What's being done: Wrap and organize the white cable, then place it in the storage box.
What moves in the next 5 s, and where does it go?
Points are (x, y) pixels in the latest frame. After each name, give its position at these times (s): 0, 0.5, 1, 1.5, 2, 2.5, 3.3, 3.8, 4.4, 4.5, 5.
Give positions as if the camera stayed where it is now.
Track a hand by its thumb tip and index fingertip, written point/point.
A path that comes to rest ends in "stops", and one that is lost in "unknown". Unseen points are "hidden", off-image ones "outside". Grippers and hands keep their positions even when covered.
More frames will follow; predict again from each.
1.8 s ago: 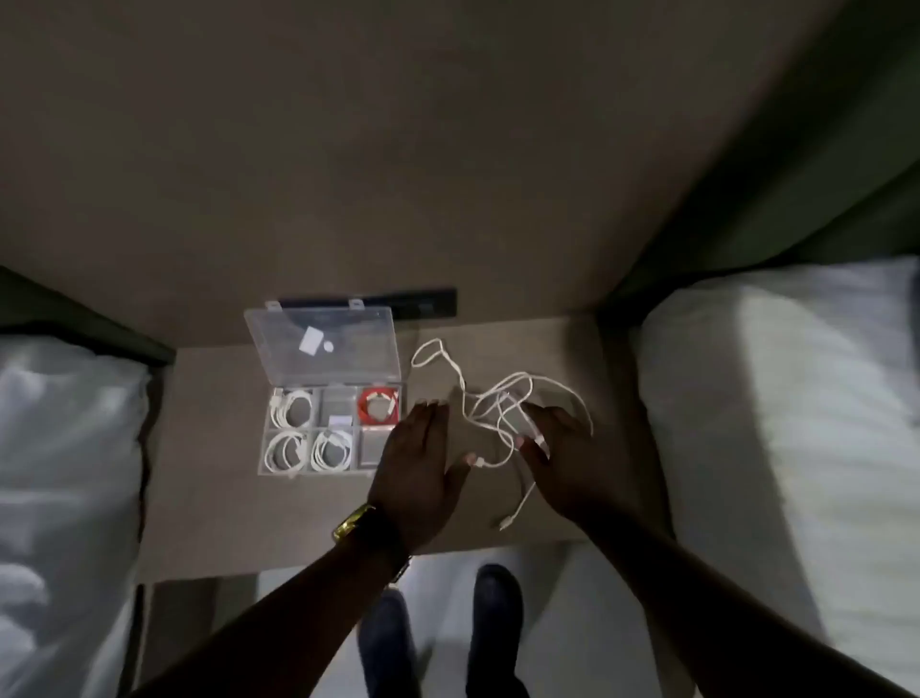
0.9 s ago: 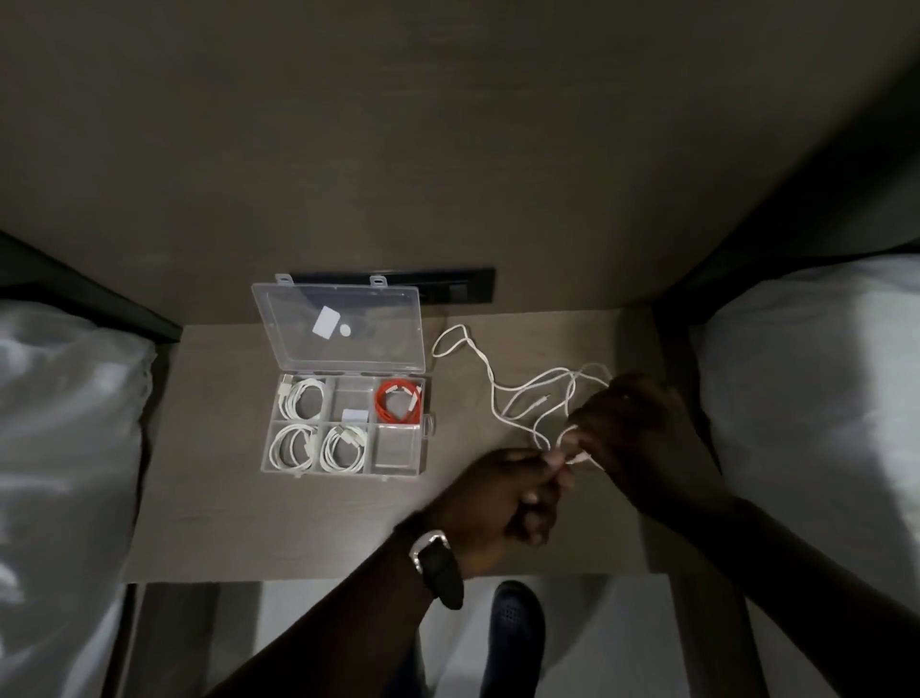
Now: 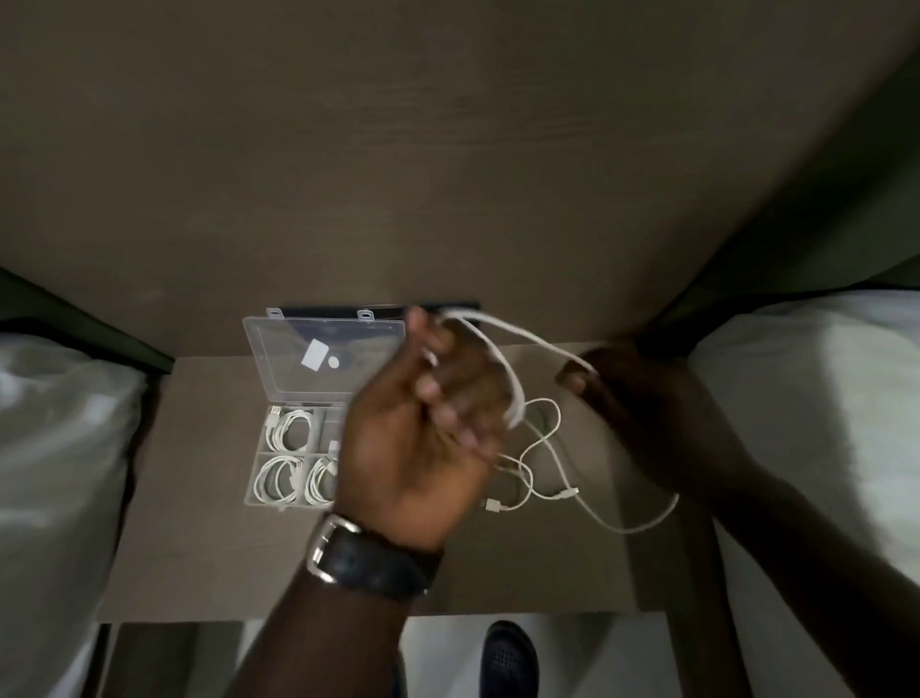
white charging cable: (503, 360) (505, 385) (419, 347) (358, 349) (480, 377) (432, 400) (375, 463) (372, 485) stops
off-white USB cable: (532, 461) (532, 461) (532, 461) (567, 541) (620, 467) stops
left hand: (436, 318)/(454, 342) (480, 366)/(532, 440) (440, 350)/(463, 365) (288, 292)/(315, 283) (467, 338)/(508, 408) (375, 354)/(394, 392) (366, 455)/(379, 451) (355, 482)/(362, 471) (359, 497)/(365, 467) (362, 499)/(364, 468) (357, 488)/(364, 470)
right hand: (574, 375)/(573, 394) (527, 319)/(551, 317) (471, 477)/(442, 462) (468, 408)/(459, 422) (517, 314)/(526, 326) (452, 437)/(435, 431) (398, 455)/(398, 442) (390, 484)/(390, 473) (388, 509)/(390, 483) (399, 505)/(398, 479) (394, 482)/(389, 465)

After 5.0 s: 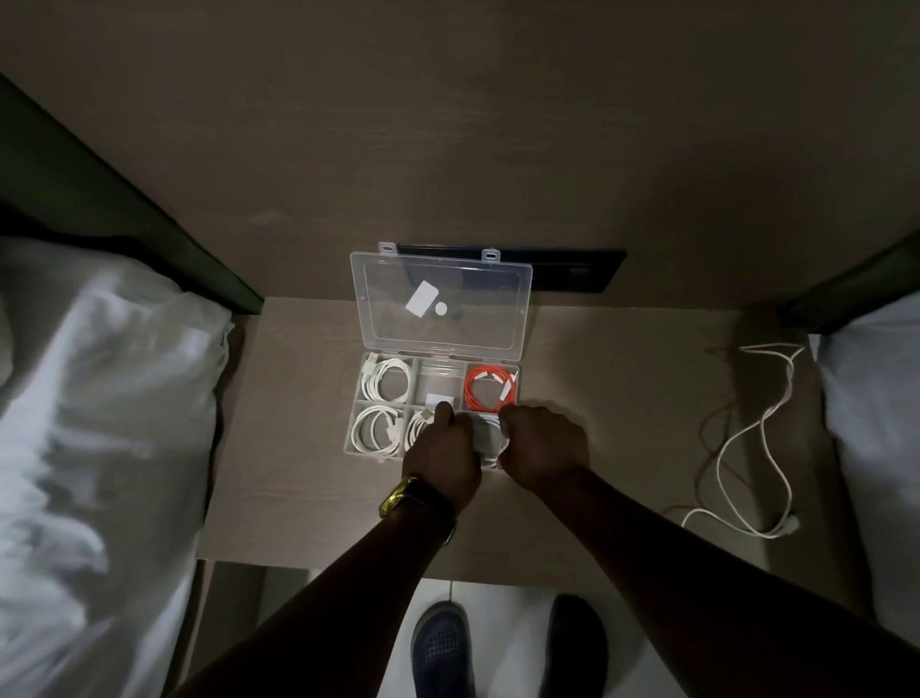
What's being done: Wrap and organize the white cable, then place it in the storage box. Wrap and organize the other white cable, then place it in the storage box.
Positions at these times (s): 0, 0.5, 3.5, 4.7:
white charging cable: (487, 439) (496, 448) (552, 451) (552, 451)
off-white USB cable: (756, 453) (756, 453) (543, 446) (535, 445)
left hand: (469, 449)/(473, 430) (471, 451)/(477, 427) (480, 432)/(485, 469) (497, 402)/(525, 399)
right hand: (508, 445)/(501, 427) (517, 469)/(510, 429) (725, 422)/(781, 357) (573, 465)/(575, 467)

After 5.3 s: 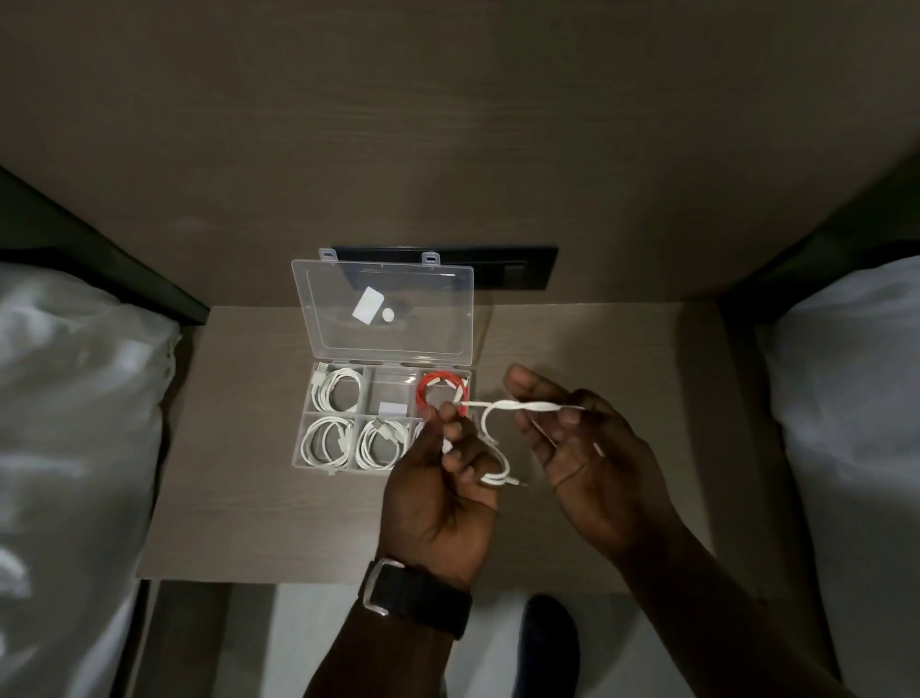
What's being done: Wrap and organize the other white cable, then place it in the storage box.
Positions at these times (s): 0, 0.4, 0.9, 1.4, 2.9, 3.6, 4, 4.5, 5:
off-white USB cable: (492, 425) (500, 439) (382, 401) (513, 456) (419, 451) (441, 481) (410, 459) (380, 426) (375, 394)
left hand: (446, 411)/(454, 410) (448, 427)/(449, 436) (304, 357)/(318, 335) (467, 449)/(473, 469) (393, 395)/(428, 393) (440, 413)/(460, 499) (380, 412)/(413, 464) (359, 407)/(367, 402) (357, 385)/(369, 382)
right hand: (548, 423)/(553, 411) (594, 378)/(488, 394) (600, 498)/(601, 532) (629, 387)/(647, 431) (462, 485)/(457, 470) (437, 472)/(455, 449) (398, 441)/(412, 424) (396, 420)/(388, 392) (391, 371)/(392, 380)

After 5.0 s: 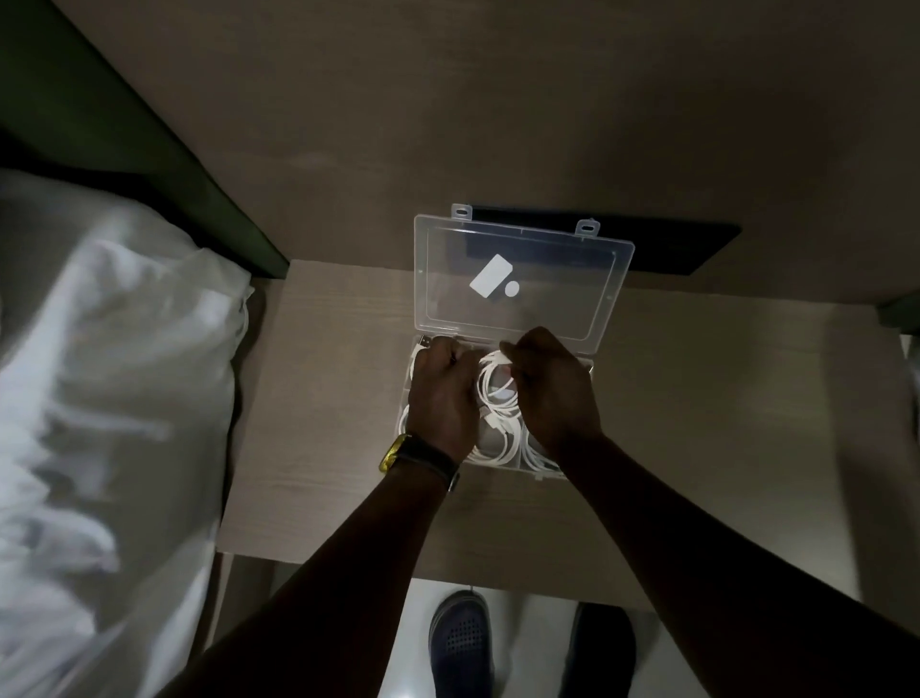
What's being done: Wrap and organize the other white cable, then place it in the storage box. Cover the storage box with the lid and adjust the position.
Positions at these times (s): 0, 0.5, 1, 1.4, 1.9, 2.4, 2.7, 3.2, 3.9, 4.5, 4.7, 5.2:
clear plastic storage box with hinged lid: (499, 394) (499, 394) (499, 394) (499, 394) (499, 394) (499, 394) (499, 394) (504, 403) (509, 412) (511, 406) stops
left hand: (475, 367)/(483, 363) (474, 358)/(480, 351) (478, 368)/(478, 378) (477, 371)/(476, 386) (484, 379)/(483, 378) (500, 387)/(489, 373) (490, 380)/(488, 375) (427, 329)/(420, 303) (462, 481)/(446, 402) (464, 476)/(445, 400) (463, 466)/(442, 398) (428, 429)/(403, 384)
right hand: (514, 354)/(510, 364) (526, 369)/(520, 376) (519, 399)/(510, 388) (509, 400)/(512, 403) (497, 395)/(510, 369) (507, 393)/(506, 365) (501, 387)/(500, 354) (575, 324)/(594, 307) (545, 491)/(566, 420) (553, 472)/(565, 411) (553, 472)/(566, 411) (587, 457)/(625, 410)

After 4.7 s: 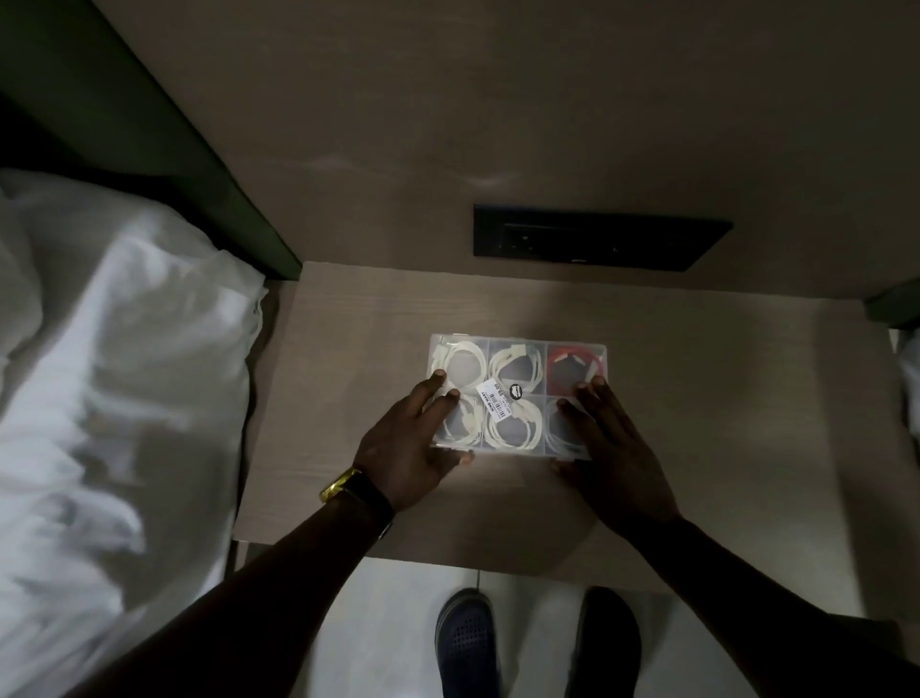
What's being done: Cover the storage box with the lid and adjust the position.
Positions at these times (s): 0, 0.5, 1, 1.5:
clear plastic storage box with hinged lid: (516, 397) (521, 392) (539, 323) (541, 322)
left hand: (472, 454)/(451, 390) (438, 419)/(413, 377) (455, 356)/(450, 337) (453, 338)/(446, 323)
right hand: (559, 460)/(569, 401) (591, 444)/(626, 398) (613, 363)/(627, 341) (607, 362)/(622, 341)

